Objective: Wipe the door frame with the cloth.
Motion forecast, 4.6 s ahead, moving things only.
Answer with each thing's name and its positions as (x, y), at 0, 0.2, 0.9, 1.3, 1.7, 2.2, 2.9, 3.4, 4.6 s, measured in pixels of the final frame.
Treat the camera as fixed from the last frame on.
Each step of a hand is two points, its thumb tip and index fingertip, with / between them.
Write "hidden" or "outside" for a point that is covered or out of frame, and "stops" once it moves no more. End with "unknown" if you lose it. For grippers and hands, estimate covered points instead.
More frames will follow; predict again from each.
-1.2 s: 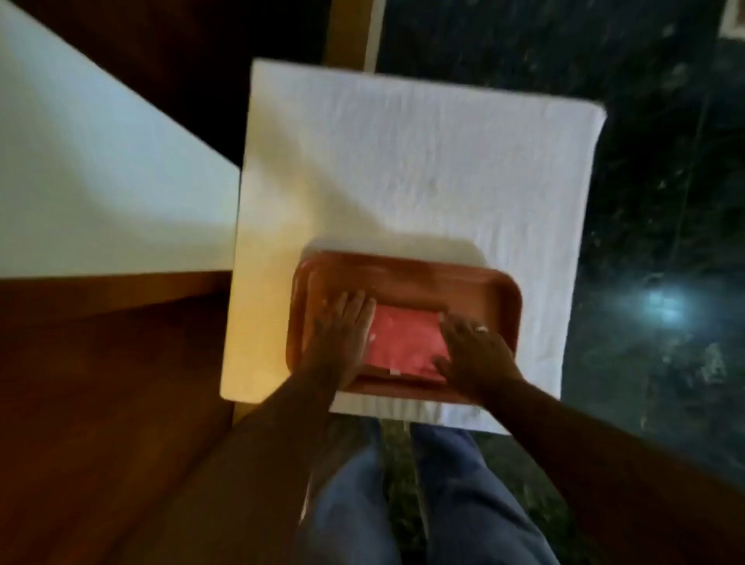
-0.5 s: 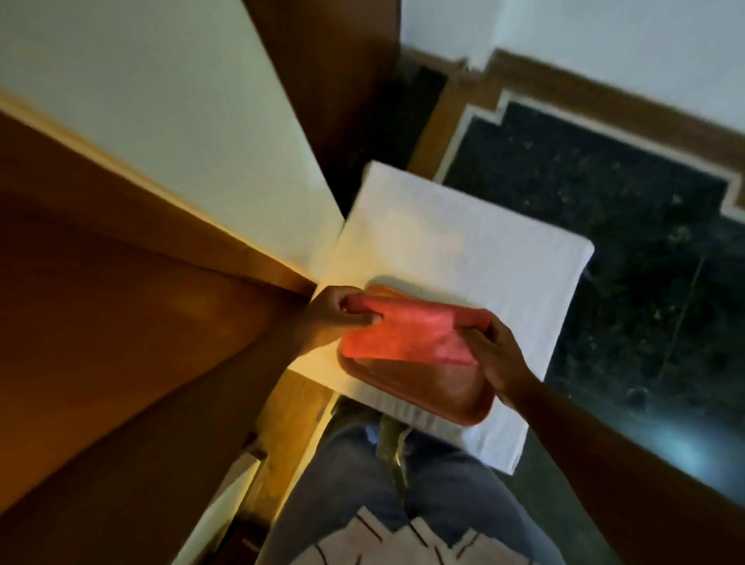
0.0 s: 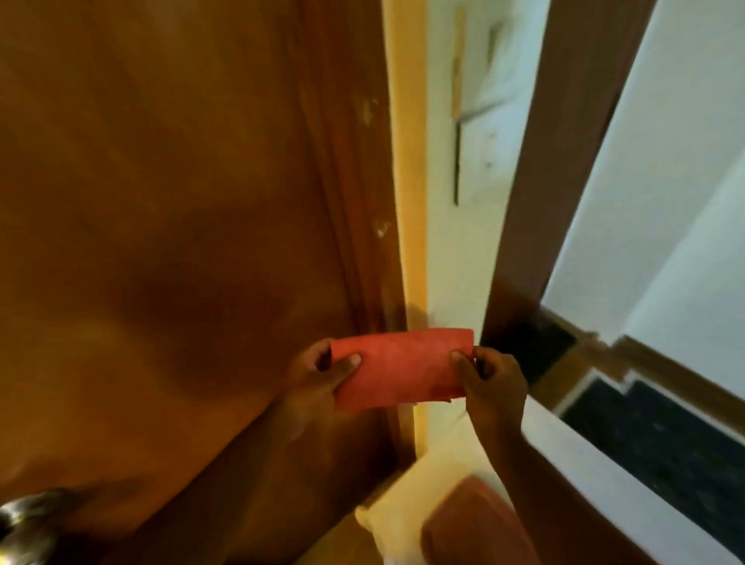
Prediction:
red cloth: (403, 367) (357, 321) (340, 263) (359, 181) (349, 174) (362, 219) (342, 86) hidden hidden
left hand: (358, 362)/(354, 352) (315, 325)/(314, 319) (256, 180)/(205, 99) (259, 180)/(205, 102) (261, 182)/(208, 101) (227, 95)/outside unknown
right hand: (452, 349)/(460, 357) (417, 288)/(422, 285) (302, 249)/(382, 221) (329, 197)/(366, 150) (320, 190)/(359, 126) (341, 229)/(368, 177) (308, 77)/(340, 17) unknown

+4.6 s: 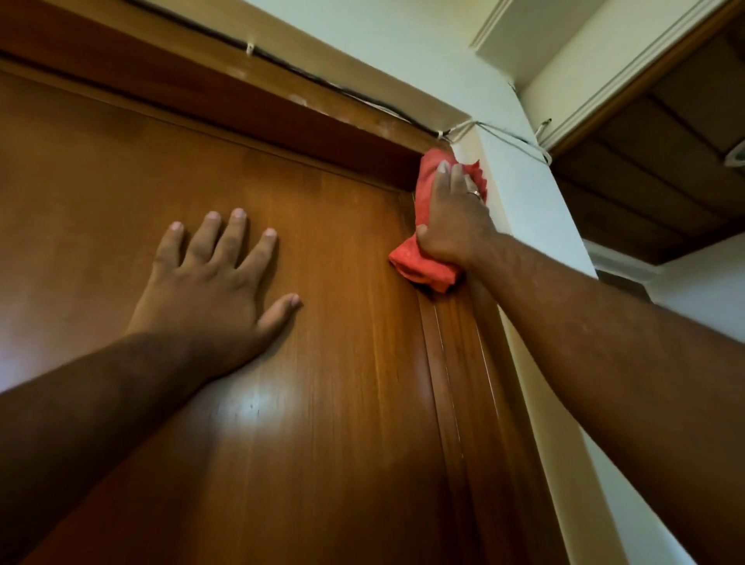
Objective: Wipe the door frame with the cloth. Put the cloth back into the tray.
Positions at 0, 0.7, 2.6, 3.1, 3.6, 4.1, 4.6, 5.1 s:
red cloth: (434, 219) (374, 167) hidden (454, 256) outside outside hidden hidden
left hand: (294, 293)/(266, 228) (295, 293)/(269, 225) (97, 232)/(53, 155) (336, 503)/(298, 412) (335, 502)/(296, 403) outside unknown
right hand: (415, 229)/(447, 161) (365, 169)/(362, 102) unknown

